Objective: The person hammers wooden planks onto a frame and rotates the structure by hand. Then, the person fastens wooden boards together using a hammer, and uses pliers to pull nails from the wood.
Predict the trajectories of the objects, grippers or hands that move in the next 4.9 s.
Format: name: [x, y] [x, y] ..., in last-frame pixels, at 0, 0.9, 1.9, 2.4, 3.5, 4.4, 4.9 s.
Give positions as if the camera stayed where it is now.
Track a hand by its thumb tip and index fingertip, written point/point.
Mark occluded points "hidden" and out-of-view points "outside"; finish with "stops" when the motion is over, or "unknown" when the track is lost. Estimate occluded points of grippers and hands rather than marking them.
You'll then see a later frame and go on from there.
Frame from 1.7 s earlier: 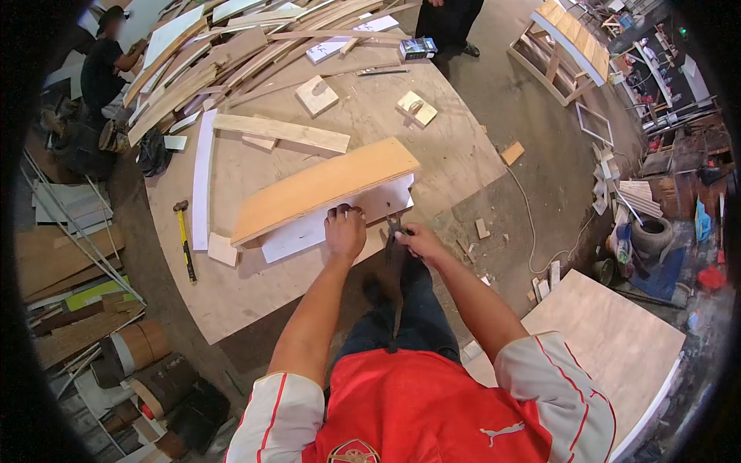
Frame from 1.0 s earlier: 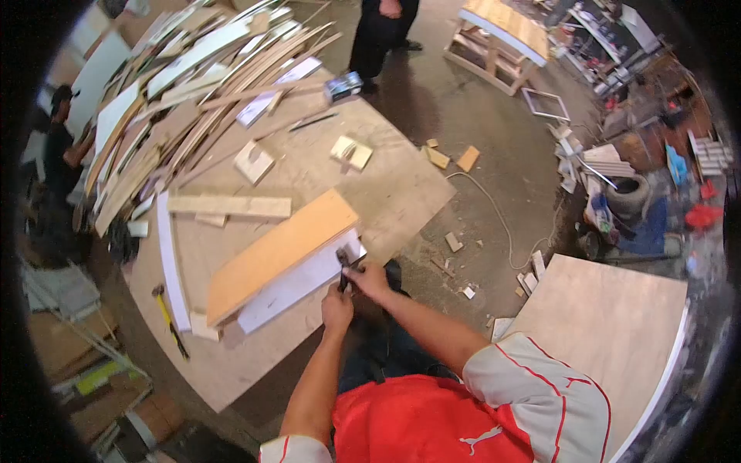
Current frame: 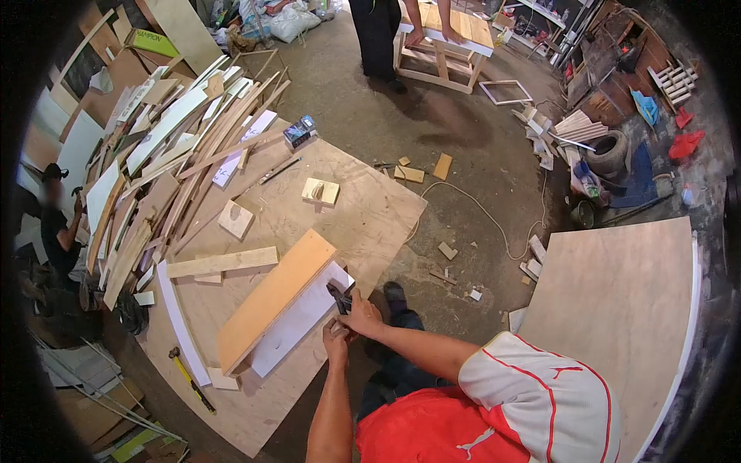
left hand: [345, 329]/[337, 319] [303, 294]/[294, 288] [307, 292]/[296, 288] [305, 291]/[293, 287] [310, 290]/[299, 289] stops

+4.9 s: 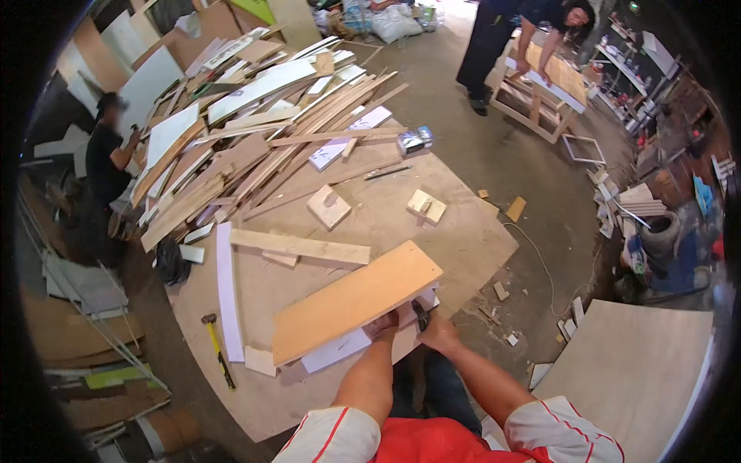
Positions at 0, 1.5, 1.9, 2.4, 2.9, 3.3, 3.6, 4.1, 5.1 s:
right hand: [421, 336]/[432, 314] [427, 335]/[435, 319] [423, 339]/[433, 321] [424, 339]/[433, 321] [424, 338]/[433, 322] [419, 339]/[430, 321] [415, 337]/[427, 320] [414, 335]/[423, 320] [413, 329]/[413, 329]

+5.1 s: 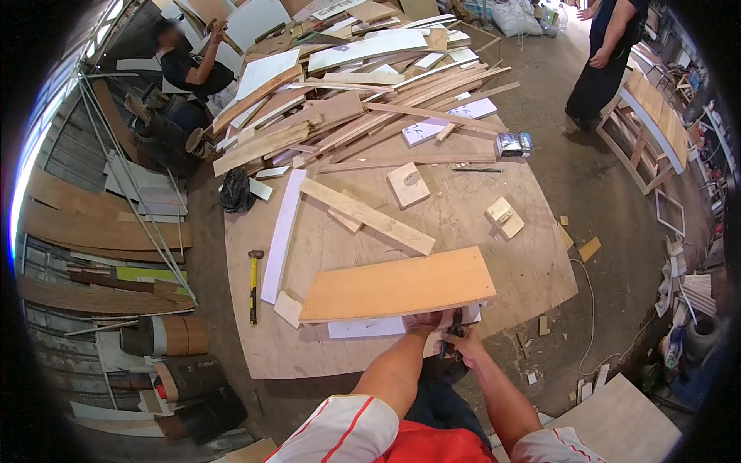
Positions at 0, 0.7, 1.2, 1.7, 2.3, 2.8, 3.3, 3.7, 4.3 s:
orange and white wooden board assembly: [399, 291] [400, 292] [398, 289] [398, 291] [401, 296] [401, 296] [401, 296] [388, 305] [388, 305]
black pliers: [453, 330] [454, 330] [454, 329] [453, 330] [452, 332] [456, 343] [376, 246] [370, 251] [370, 251]
left hand: [439, 299]/[431, 290] [437, 302]/[428, 293] [430, 304]/[423, 293] [434, 300]/[427, 290] [439, 301]/[433, 291] [444, 301]/[437, 290] [403, 338]/[403, 326] [292, 311]/[290, 307] [293, 249]/[281, 233]
right hand: [444, 336]/[445, 335] [451, 328]/[447, 335] [446, 331]/[446, 334] [445, 332]/[444, 335] [443, 330]/[443, 333] [447, 348]/[450, 351] [376, 257]/[385, 252] [311, 219]/[322, 213] [286, 149]/[279, 127]

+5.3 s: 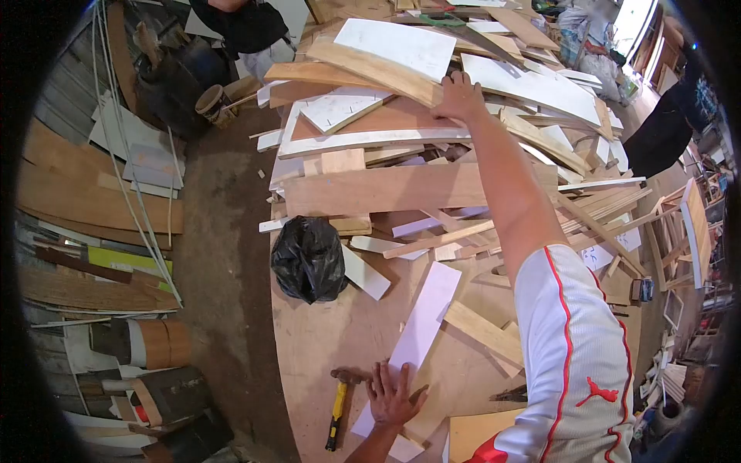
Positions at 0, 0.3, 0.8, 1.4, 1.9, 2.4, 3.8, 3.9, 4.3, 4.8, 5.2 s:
orange and white wooden board assembly: [486, 435] [486, 435] [486, 435] [486, 435] [486, 435] [518, 422] [517, 402] [515, 397] [515, 403] stops
black pliers: [511, 396] [511, 396] [511, 396] [511, 396] [511, 396] [511, 396] outside outside outside outside [476, 455]
pale wooden plank with rough end: [388, 76] [393, 80] [473, 123] [548, 247] [550, 257] stops
orange-brown wooden plank: [342, 78] [356, 84] [432, 120] [520, 214] [514, 217] stops
left hand: [426, 391]/[406, 365] [426, 391]/[405, 364] [430, 394]/[405, 365] [424, 394]/[407, 371] outside [490, 460]/[491, 457] [479, 439]/[483, 428] [472, 432]/[479, 425] [480, 436]/[472, 424] [477, 438]/[475, 427] [475, 440]/[469, 428]
right hand: [438, 116]/[447, 77] [431, 116]/[440, 80] [526, 215]/[549, 172] [566, 344]/[584, 320] [563, 452]/[566, 450] [540, 449]/[549, 442] outside outside outside outside [480, 459]/outside

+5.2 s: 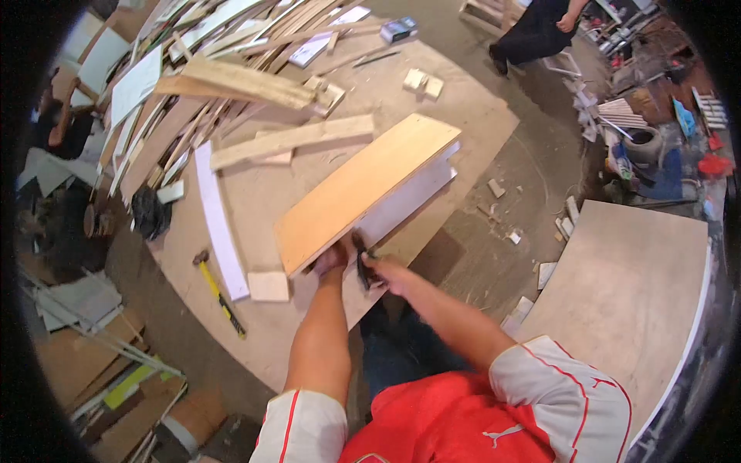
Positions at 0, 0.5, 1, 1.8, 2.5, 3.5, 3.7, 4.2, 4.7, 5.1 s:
black pliers: [364, 258] [364, 258] [363, 257] [362, 258] [363, 257] [378, 310] [362, 336] [340, 415] [286, 440] [229, 384]
left hand: [337, 241]/[327, 237] [335, 245]/[325, 240] [338, 245]/[327, 239] [344, 241]/[329, 236] [343, 241]/[330, 234] [348, 263]/[360, 263] [342, 281]/[353, 284] [322, 341]/[332, 346] [256, 360]/[268, 368] [221, 351]/[228, 355]
right hand: [360, 255]/[365, 269] [355, 259]/[360, 272] [353, 262]/[359, 274] [351, 261]/[355, 274] [348, 270]/[353, 276] [364, 312]/[370, 313] [350, 331]/[355, 329] [329, 394]/[337, 385] [290, 419]/[295, 411] [229, 360]/[237, 359]

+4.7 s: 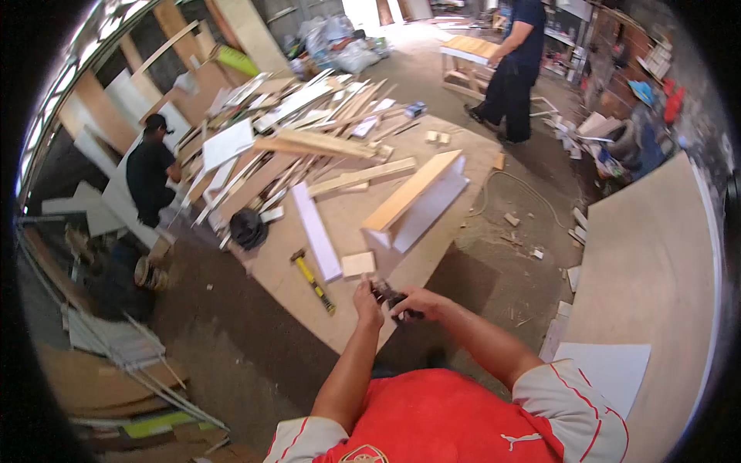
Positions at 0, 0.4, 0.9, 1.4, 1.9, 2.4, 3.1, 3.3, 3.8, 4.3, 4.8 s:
black pliers: [394, 300] [333, 298] [321, 267] [322, 229] [293, 216] [323, 220] [330, 225] stops
small white board with nails: hidden [222, 175] [222, 175] [222, 175] [222, 175] [221, 173] [221, 195] [236, 218] [258, 262] [279, 257] [299, 254]
left hand: [362, 276]/[370, 283] [321, 298]/[326, 304] [317, 269]/[322, 279] [259, 221]/[264, 225] [216, 191]/[223, 194] [214, 181]/[219, 184] [209, 213]/[216, 215] [221, 235]/[228, 238] [239, 275]/[246, 278] [260, 270]/[268, 276] [281, 265]/[286, 271]
right hand: [390, 312]/[393, 307] [332, 297]/[337, 299] [324, 268]/[327, 271] [328, 236]/[331, 240] [304, 229]/[311, 225] [334, 232]/[339, 232] [335, 240]/[345, 233] [314, 262]/[324, 246] [324, 270]/[335, 249] [319, 284]/[322, 270] [309, 296]/[315, 290]

